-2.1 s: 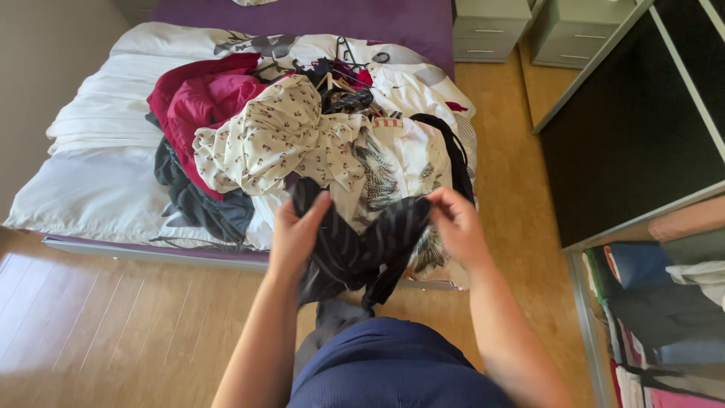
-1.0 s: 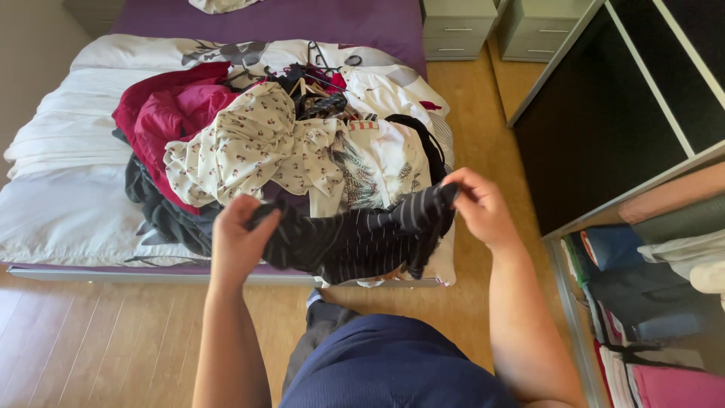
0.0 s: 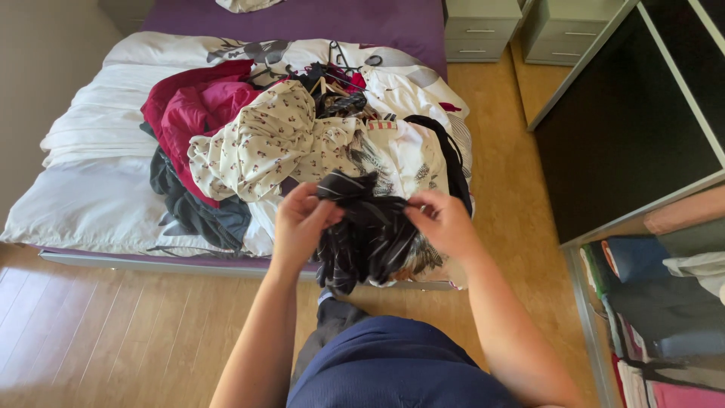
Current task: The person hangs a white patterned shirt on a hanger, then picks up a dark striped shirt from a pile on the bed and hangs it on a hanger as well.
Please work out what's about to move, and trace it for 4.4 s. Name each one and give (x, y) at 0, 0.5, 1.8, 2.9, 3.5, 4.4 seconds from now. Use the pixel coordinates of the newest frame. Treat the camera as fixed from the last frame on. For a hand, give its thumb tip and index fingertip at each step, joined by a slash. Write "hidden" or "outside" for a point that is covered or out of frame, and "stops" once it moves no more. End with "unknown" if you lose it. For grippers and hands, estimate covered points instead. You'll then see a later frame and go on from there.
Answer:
black pinstriped shirt: (365, 232) (365, 210) (390, 214) (388, 89) (385, 181) (388, 167)
left hand: (331, 200)/(330, 194) (251, 191)/(245, 205) (250, 175)/(253, 184) (278, 87)/(290, 107) (352, 175)/(349, 173) (379, 163)/(378, 163)
right hand: (406, 212)/(405, 207) (496, 170)/(493, 159) (593, 162)/(598, 159) (552, 86)/(541, 91) (421, 184)/(425, 179) (414, 165)/(411, 163)

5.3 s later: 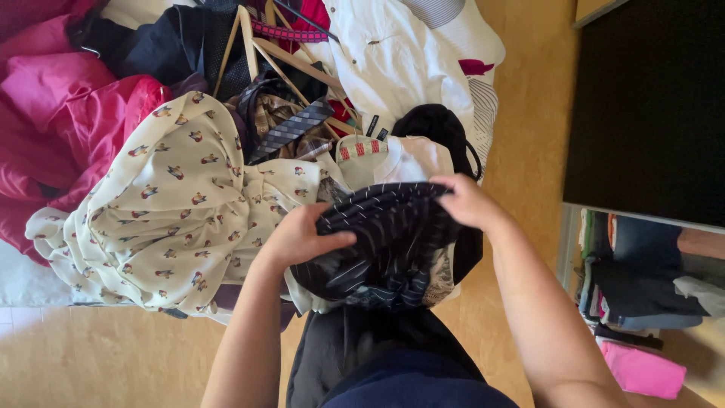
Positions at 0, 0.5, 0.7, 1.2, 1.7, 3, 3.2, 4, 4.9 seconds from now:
black pinstriped shirt: (383, 240) (369, 196) (372, 176) (363, 165) (378, 133) (379, 229) (394, 269) outside outside
white shirt with leaf print: (391, 164) (391, 164) (391, 164) (391, 164) (391, 164) (372, 288) (376, 322) outside outside
hanger with gold hook: hidden hidden hidden hidden hidden (429, 229) (455, 275) outside outside
left hand: (348, 231)/(346, 219) (315, 170)/(320, 157) (311, 148)/(310, 128) (282, 142)/(281, 125) (323, 133)/(320, 131) (316, 201)/(319, 203) (317, 235)/(321, 238) (347, 330)/(346, 316) outside
right hand: (443, 204)/(427, 184) (420, 159)/(417, 138) (426, 140)/(422, 132) (422, 138)/(417, 130) (422, 71)/(430, 68) (424, 234)/(424, 223) (446, 279)/(447, 268) outside outside

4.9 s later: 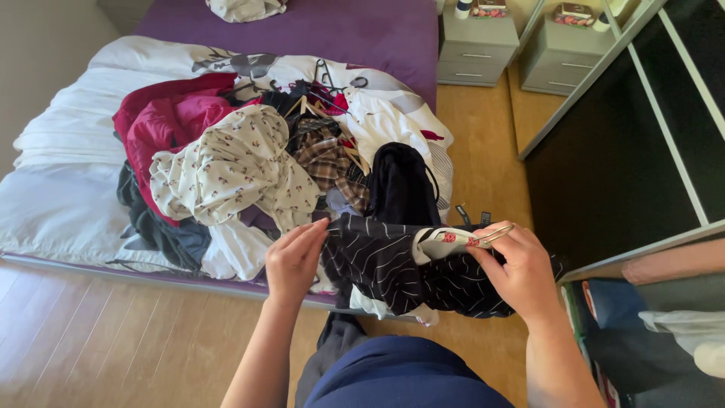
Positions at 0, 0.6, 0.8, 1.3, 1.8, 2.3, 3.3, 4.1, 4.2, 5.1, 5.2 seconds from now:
black pinstriped shirt: (408, 270) (425, 281) (413, 285) (407, 276) (395, 275) (373, 264) (387, 273) (385, 253) (383, 252) (362, 314) (361, 316)
white shirt with leaf print: (439, 243) (410, 245) (403, 248) (370, 265) (354, 268) (344, 265) (318, 276) (335, 237) (344, 242) (355, 278) (356, 273)
hanger with gold hook: (485, 237) (446, 239) (423, 253) (370, 291) (357, 288) (351, 277) (289, 285) (305, 228) (317, 228) (325, 253) (328, 248)
left hand: (326, 232)/(327, 222) (388, 261)/(376, 242) (395, 267)/(377, 256) (348, 278)/(338, 269) (338, 277)/(328, 274) (340, 267)/(327, 263) (311, 279)/(297, 273) (314, 242)/(296, 239) (320, 247)/(304, 244) (317, 273)/(307, 265) (322, 268)/(312, 261)
right hand: (467, 245)/(472, 245) (432, 247)/(435, 244) (417, 254)/(418, 249) (457, 231)/(444, 258) (438, 241)/(435, 248) (415, 260)/(417, 260) (471, 235)/(468, 235) (419, 255)/(430, 236) (411, 253)/(424, 233) (416, 263)/(411, 251) (416, 258)/(410, 246)

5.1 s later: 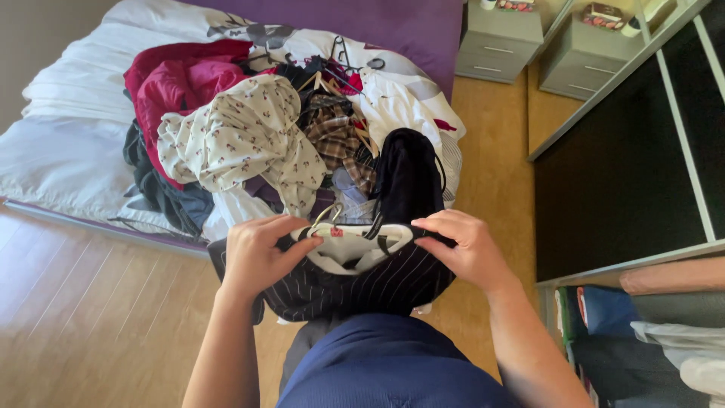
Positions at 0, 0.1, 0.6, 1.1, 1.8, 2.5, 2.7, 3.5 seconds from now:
black pinstriped shirt: (357, 283) (356, 285) (382, 263) (395, 274) (436, 244) (367, 296) (346, 305) (360, 195)
white shirt with leaf print: (353, 247) (356, 242) (397, 223) (427, 227) (496, 173) (435, 301) (391, 278) (373, 143)
hanger with gold hook: (326, 220) (329, 216) (416, 196) (470, 206) (590, 134) (536, 287) (462, 257) (388, 119)
left hand: (316, 239)/(307, 230) (321, 235)/(312, 227) (344, 223)/(333, 191) (328, 201)/(327, 179) (299, 278)/(297, 284) (326, 276)/(291, 254) (322, 292)/(303, 282) (292, 225)/(287, 216)
right hand: (416, 239)/(412, 226) (416, 234)/(411, 221) (443, 223)/(444, 207) (476, 226)/(486, 219) (568, 180)/(594, 173) (512, 286)/(512, 263) (463, 256)/(467, 246) (399, 133)/(406, 128)

